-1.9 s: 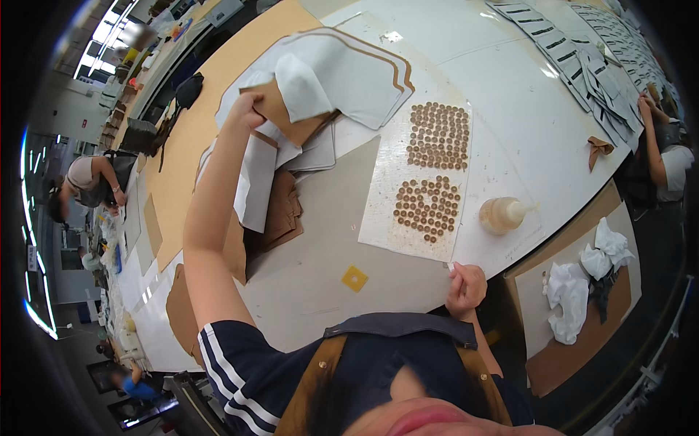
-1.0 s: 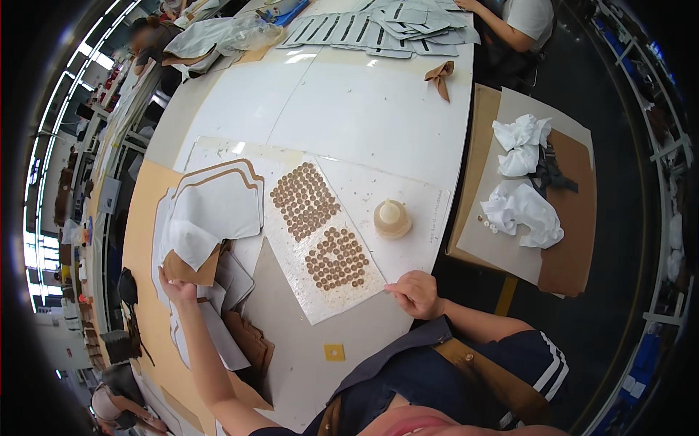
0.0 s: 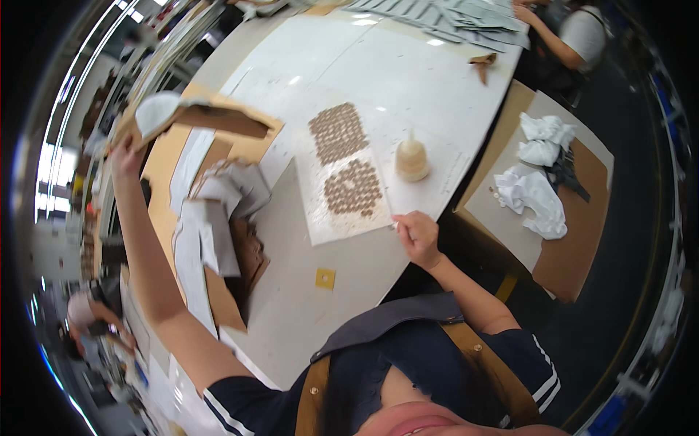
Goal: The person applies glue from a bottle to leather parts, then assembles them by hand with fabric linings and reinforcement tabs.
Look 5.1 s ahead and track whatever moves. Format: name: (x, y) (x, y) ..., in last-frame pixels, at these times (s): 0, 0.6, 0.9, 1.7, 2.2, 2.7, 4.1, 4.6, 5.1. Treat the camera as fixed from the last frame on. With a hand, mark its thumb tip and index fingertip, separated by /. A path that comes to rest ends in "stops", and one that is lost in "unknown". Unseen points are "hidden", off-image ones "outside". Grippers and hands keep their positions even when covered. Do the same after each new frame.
stack of brown leather panels with white linings: (191, 116) (145, 235) (121, 283) (138, 240) (208, 239) (209, 263) (207, 251) stops
brown leather panel with white lining and pocket: (216, 234) (216, 234) (216, 234) (235, 215) (210, 204) (193, 197) (186, 105) (155, 223) (275, 298)
left hand: (127, 136)/(135, 127) (61, 292)/(64, 275) (75, 336)/(78, 326) (84, 275)/(84, 261) (215, 278)/(214, 264) (241, 281)/(246, 268) (283, 282)/(285, 271) (248, 292)/(251, 278) (248, 347)/(252, 326)
right hand: (403, 223)/(396, 218) (289, 250)/(280, 239) (223, 184)/(224, 164) (236, 153)/(237, 148) (97, 214)/(100, 200) (179, 161)/(176, 145) (162, 90)/(165, 89) (142, 209)/(142, 205) (328, 287)/(323, 272)

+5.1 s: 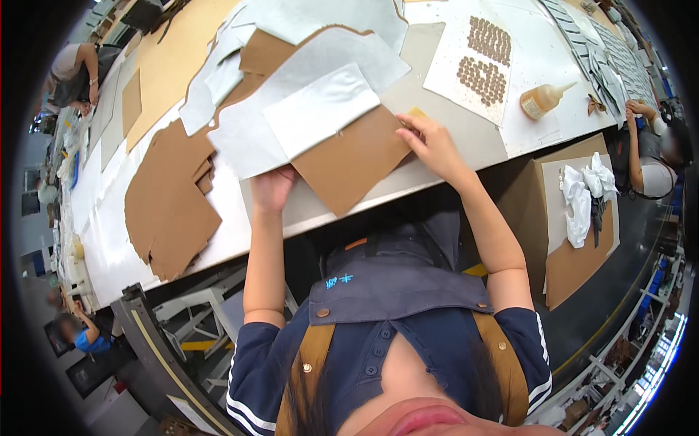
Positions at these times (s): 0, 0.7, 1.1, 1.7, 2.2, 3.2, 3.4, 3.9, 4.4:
brown leather panel with white lining and pocket: (322, 118) (321, 119) (319, 118) (327, 112) (336, 128) stops
yellow square template with hole: (417, 114) (432, 133) (437, 130) (435, 132) (434, 132) (435, 128) (436, 129) (367, 156) (346, 152)
left hand: (250, 149)/(274, 129) (252, 157)/(255, 147) (274, 152)/(230, 150) (372, 165)/(387, 138) (393, 167)/(391, 143) (339, 165)/(340, 149) (343, 169)/(346, 150) (343, 175)/(345, 160) (340, 172)/(338, 149)
right hand: (403, 137)/(403, 123) (435, 148)/(433, 128) (440, 141)/(438, 125) (444, 140)/(442, 126) (442, 140)/(441, 126) (436, 136)/(449, 119) (437, 136)/(448, 120) (380, 163)/(378, 142) (361, 158)/(353, 137)

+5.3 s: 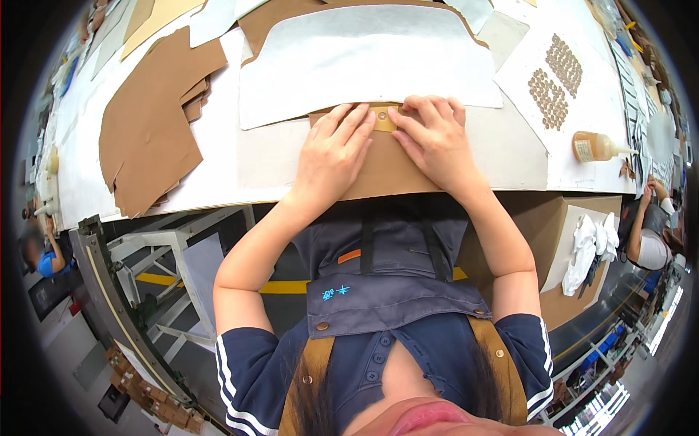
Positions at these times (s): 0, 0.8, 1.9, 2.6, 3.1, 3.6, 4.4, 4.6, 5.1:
small round reinforcement tab: hidden hidden hidden hidden hidden (542, 84) (473, 110) (462, 113) (431, 122)
left hand: (364, 140)/(373, 113) (287, 201)/(290, 195) (302, 201)/(303, 194) (308, 205)/(308, 195) (316, 208)/(315, 197) (328, 201)/(327, 189) (308, 225)/(304, 218) (313, 231)/(325, 232) (368, 173)/(372, 129)
right hand: (401, 134)/(397, 112) (512, 155)/(510, 149) (520, 160)/(517, 150) (540, 97)/(542, 94) (529, 89)/(531, 89) (543, 88)/(542, 85) (483, 112)/(478, 104) (416, 145)/(415, 138) (407, 149)/(406, 144)

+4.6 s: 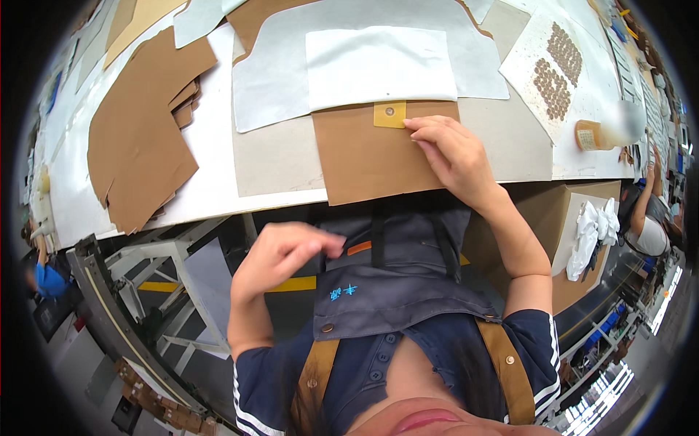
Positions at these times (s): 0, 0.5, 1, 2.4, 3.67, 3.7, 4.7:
yellow square template with hole: (390, 113) (389, 114) (389, 115) (386, 116) (384, 114) (385, 115) (512, 113)
small round reinforcement tab: (470, 104) (439, 115) (407, 126) (388, 112) hidden hidden hidden
left hand: (322, 235)/(334, 235) (375, 170)/(378, 125) (374, 164)/(386, 126) (378, 162)/(388, 123) (378, 161)/(383, 125) (377, 161)/(378, 126) (380, 142)/(387, 107)
right hand: (425, 140)/(424, 133) (415, 144)/(415, 139) (417, 135)/(418, 128) (398, 107)/(399, 102) (414, 129)/(397, 115) (415, 129)/(397, 115) (564, 147)/(559, 132)

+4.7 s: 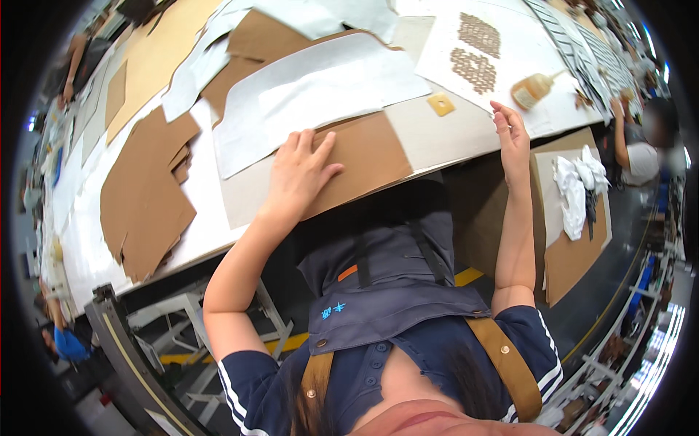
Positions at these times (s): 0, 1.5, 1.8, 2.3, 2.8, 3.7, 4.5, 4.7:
brown leather panel with white lining and pocket: (328, 107) (292, 106) (343, 94) stops
left hand: (337, 164)/(334, 133) (220, 83)/(209, 74) (352, 101)/(361, 79) (430, 184)/(449, 142) (425, 180)/(446, 142) (435, 174)/(447, 139) (513, 118)/(516, 94) (508, 109)/(505, 74)
right hand: (499, 112)/(492, 103) (536, 126)/(543, 118) (520, 107)/(538, 92) (555, 98)/(572, 101) (566, 114)/(573, 118) (565, 194)/(575, 184) (574, 204)/(578, 194) (572, 205)/(574, 196)

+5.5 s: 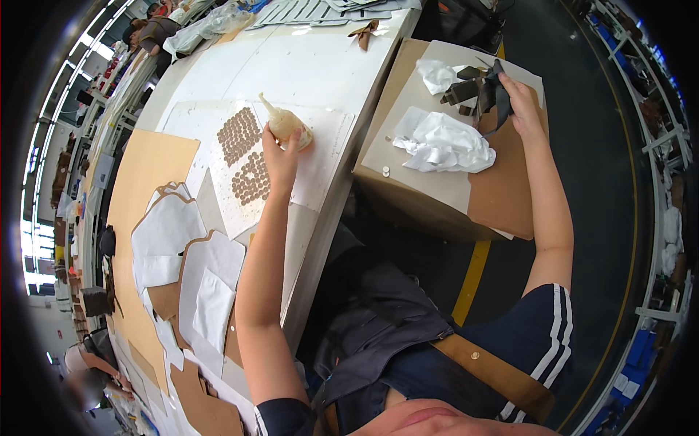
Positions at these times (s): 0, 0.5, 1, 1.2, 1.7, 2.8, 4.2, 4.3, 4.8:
glue bottle: (287, 128) (343, 120) (332, 140) (307, 137) (302, 130) stops
small crumpled white cloth: (438, 75) (438, 75) (438, 75) (438, 75) (438, 75) (438, 75) (438, 75) (450, 90) (475, 76)
bunch of black straps: (481, 92) (466, 99) (498, 54) (496, 64) (463, 47) (427, 54) stops
left hand: (300, 128)/(276, 119) (355, 127)/(331, 110) (344, 147)/(319, 126) (321, 137)/(299, 125) (317, 131)/(290, 124) stops
right hand: (501, 72)/(491, 76) (476, 85)/(476, 87) (526, 49)/(512, 43) (521, 46)/(507, 39) (480, 37)/(468, 20) (445, 65)/(437, 47) (444, 92)/(444, 82) (446, 84)/(447, 74) (506, 61)/(504, 53)

